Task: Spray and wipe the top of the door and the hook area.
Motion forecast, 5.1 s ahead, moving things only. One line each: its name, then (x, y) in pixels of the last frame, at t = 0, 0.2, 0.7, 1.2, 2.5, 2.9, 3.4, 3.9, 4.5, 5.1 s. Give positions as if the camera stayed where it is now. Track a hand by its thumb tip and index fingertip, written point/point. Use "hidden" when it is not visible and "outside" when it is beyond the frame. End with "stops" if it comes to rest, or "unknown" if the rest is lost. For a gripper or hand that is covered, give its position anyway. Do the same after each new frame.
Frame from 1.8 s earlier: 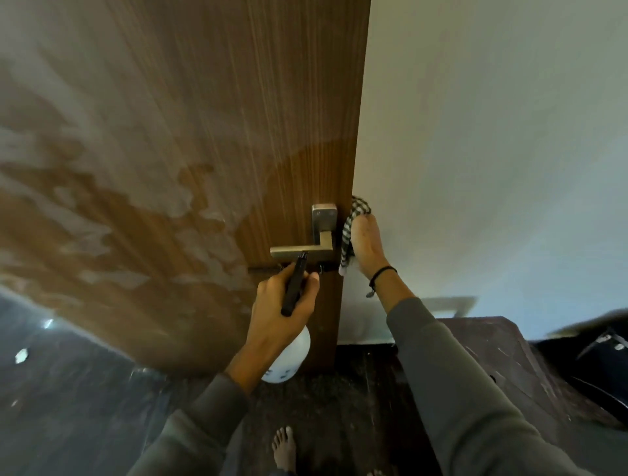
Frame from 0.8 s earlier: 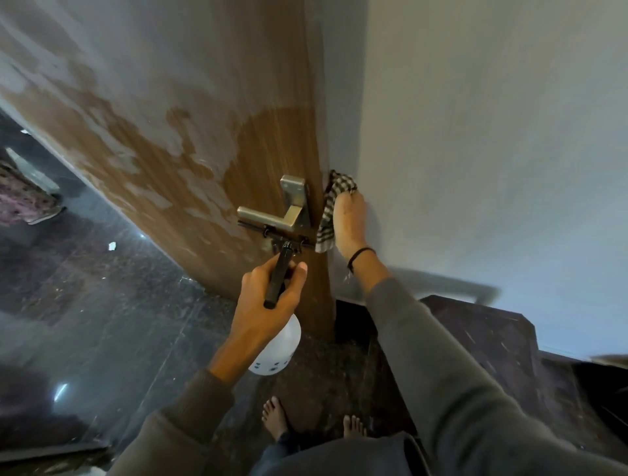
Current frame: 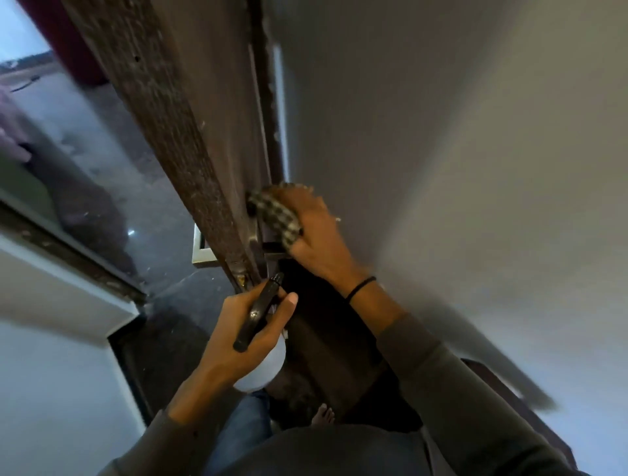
white spray bottle with black trigger: (263, 361) (208, 369) (46, 339) outside outside outside outside outside outside outside
checkered cloth: (277, 212) (222, 236) (92, 229) outside outside outside outside outside outside outside
brown wooden door: (196, 108) (126, 111) outside outside outside outside outside outside hidden hidden
left hand: (295, 293)/(289, 311) (229, 297)/(228, 314) (43, 264)/(54, 279) outside outside outside outside outside outside unknown
right hand: (277, 217)/(272, 198) (217, 238)/(221, 227) (86, 232)/(109, 227) outside/(13, 203) outside outside outside outside outside unknown

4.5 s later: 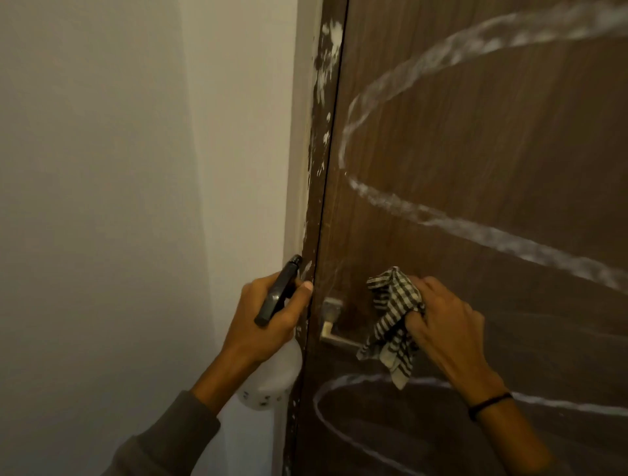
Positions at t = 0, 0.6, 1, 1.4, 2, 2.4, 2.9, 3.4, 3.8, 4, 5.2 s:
white spray bottle with black trigger: (272, 368) (327, 177) outside outside outside outside outside outside outside outside outside
checkered cloth: (394, 319) (531, 28) outside outside outside outside outside outside outside outside outside
left hand: (306, 284)/(305, 301) (382, 27)/(379, 84) outside outside outside outside outside outside outside outside outside
right hand: (406, 299)/(396, 280) outside outside unknown

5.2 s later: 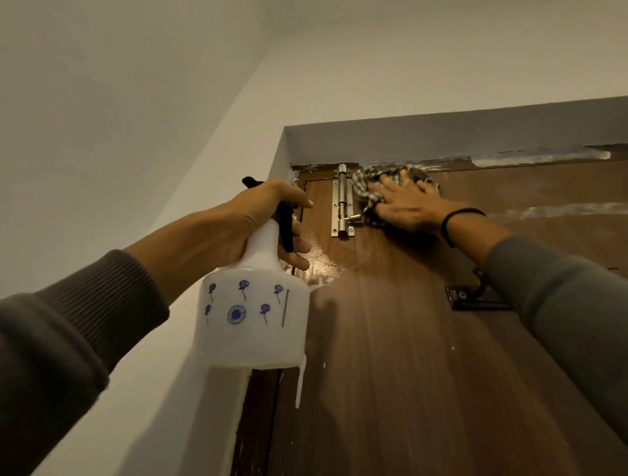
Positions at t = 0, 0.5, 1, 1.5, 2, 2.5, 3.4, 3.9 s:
white spray bottle with black trigger: (257, 294) (259, 289) (270, 294) (272, 294) (272, 300) (266, 304) (229, 314) (234, 320)
checkered cloth: (385, 188) (371, 195) (377, 205) (342, 183) (342, 255) (351, 258) (319, 293) (377, 276)
left hand: (307, 212)/(300, 221) (311, 212)/(309, 216) (310, 214)/(308, 218) (305, 217)/(303, 215) (304, 218)/(300, 223) (302, 212)/(301, 219) (297, 216)/(284, 237) (311, 216)/(302, 234)
right hand: (375, 204)/(371, 178) (366, 214)/(355, 188) (377, 187)/(368, 198) (316, 207)/(323, 181) (331, 285)/(323, 247) (356, 282)/(341, 242) (316, 317)/(291, 276) (387, 299)/(362, 248)

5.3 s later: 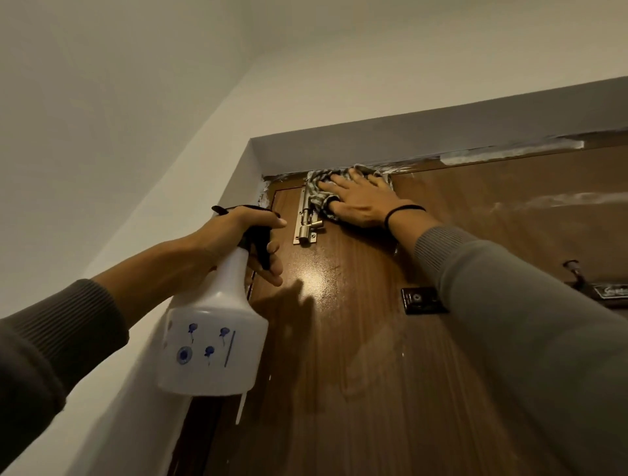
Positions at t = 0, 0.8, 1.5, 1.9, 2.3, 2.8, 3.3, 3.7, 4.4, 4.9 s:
white spray bottle with black trigger: (218, 322) (224, 314) (295, 355) (371, 363) (486, 359) (336, 312) (332, 336) (329, 343) (312, 353) (359, 343)
checkered cloth: (339, 188) (355, 231) (379, 245) (470, 216) (570, 163) (493, 221) (424, 251) (450, 246) (459, 239) (453, 241)
left hand: (286, 226)/(279, 248) (279, 219)/(271, 241) (343, 239)/(336, 264) (423, 236)/(423, 259) (528, 241)/(536, 250) (410, 199)/(401, 223) (395, 228)/(390, 247) (395, 229)/(388, 250) (377, 234)/(369, 258) (412, 230)/(408, 250)
right hand: (328, 201)/(322, 180) (343, 239)/(332, 215) (381, 261)/(355, 238) (494, 224)/(449, 194) (581, 161)/(551, 129) (472, 211)/(459, 197) (432, 271)/(402, 270) (456, 265)/(430, 259) (474, 267)/(430, 238) (460, 271)/(419, 232)

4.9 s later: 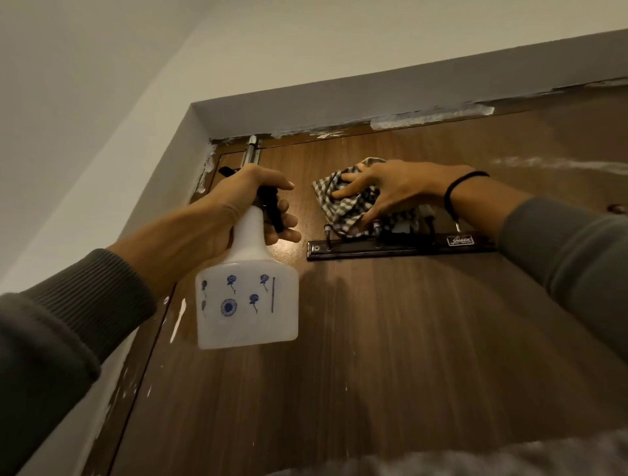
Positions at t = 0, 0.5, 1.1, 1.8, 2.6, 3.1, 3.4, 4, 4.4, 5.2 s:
white spray bottle with black trigger: (247, 281) (223, 281) (321, 282) (418, 258) (406, 275) (393, 267) (398, 270) (407, 273) (408, 275) (411, 289)
checkered cloth: (355, 201) (395, 199) (459, 192) (557, 120) (416, 143) (494, 127) (525, 139) (526, 196) (529, 193) (502, 197)
left hand: (297, 194)/(288, 210) (289, 181)/(278, 203) (374, 179)/(370, 196) (460, 165)/(459, 171) (438, 196)/(433, 203) (439, 194)/(434, 205) (439, 196)/(434, 203) (442, 189)/(438, 201) (437, 196)/(433, 202) (440, 197)/(440, 205)
right hand: (356, 226)/(332, 194) (391, 224)/(363, 189) (473, 221)/(429, 185) (565, 141)/(553, 84) (384, 162)/(379, 135) (476, 125)/(477, 109) (498, 134)/(498, 118) (553, 207)/(517, 215) (563, 200)/(515, 211) (517, 201)/(488, 215)

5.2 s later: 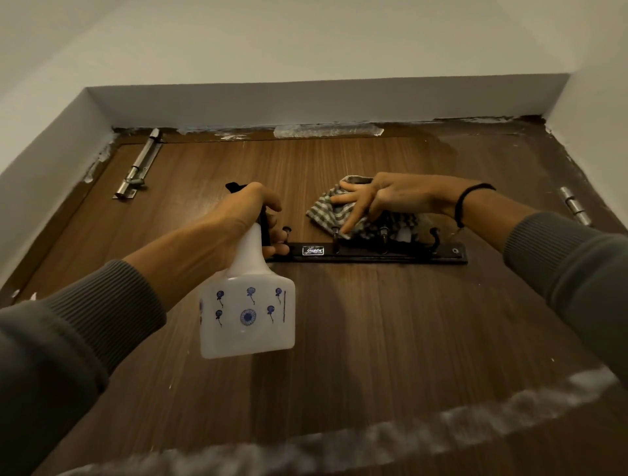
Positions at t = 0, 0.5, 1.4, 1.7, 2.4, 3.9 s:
white spray bottle with black trigger: (247, 294) (244, 313) (465, 299) (440, 291) (419, 280) (415, 285)
checkered cloth: (355, 214) (448, 219) (541, 160) (498, 173) (412, 145) (419, 144)
left hand: (285, 210)/(282, 218) (283, 214)/(279, 225) (490, 201)/(490, 213) (460, 196)/(463, 209) (453, 194)/(452, 205) (454, 200)/(450, 210)
right hand: (369, 218)/(341, 229) (475, 232)/(442, 237) (543, 163)/(516, 139) (491, 165)/(473, 149) (401, 155)/(389, 140) (408, 149)/(399, 137)

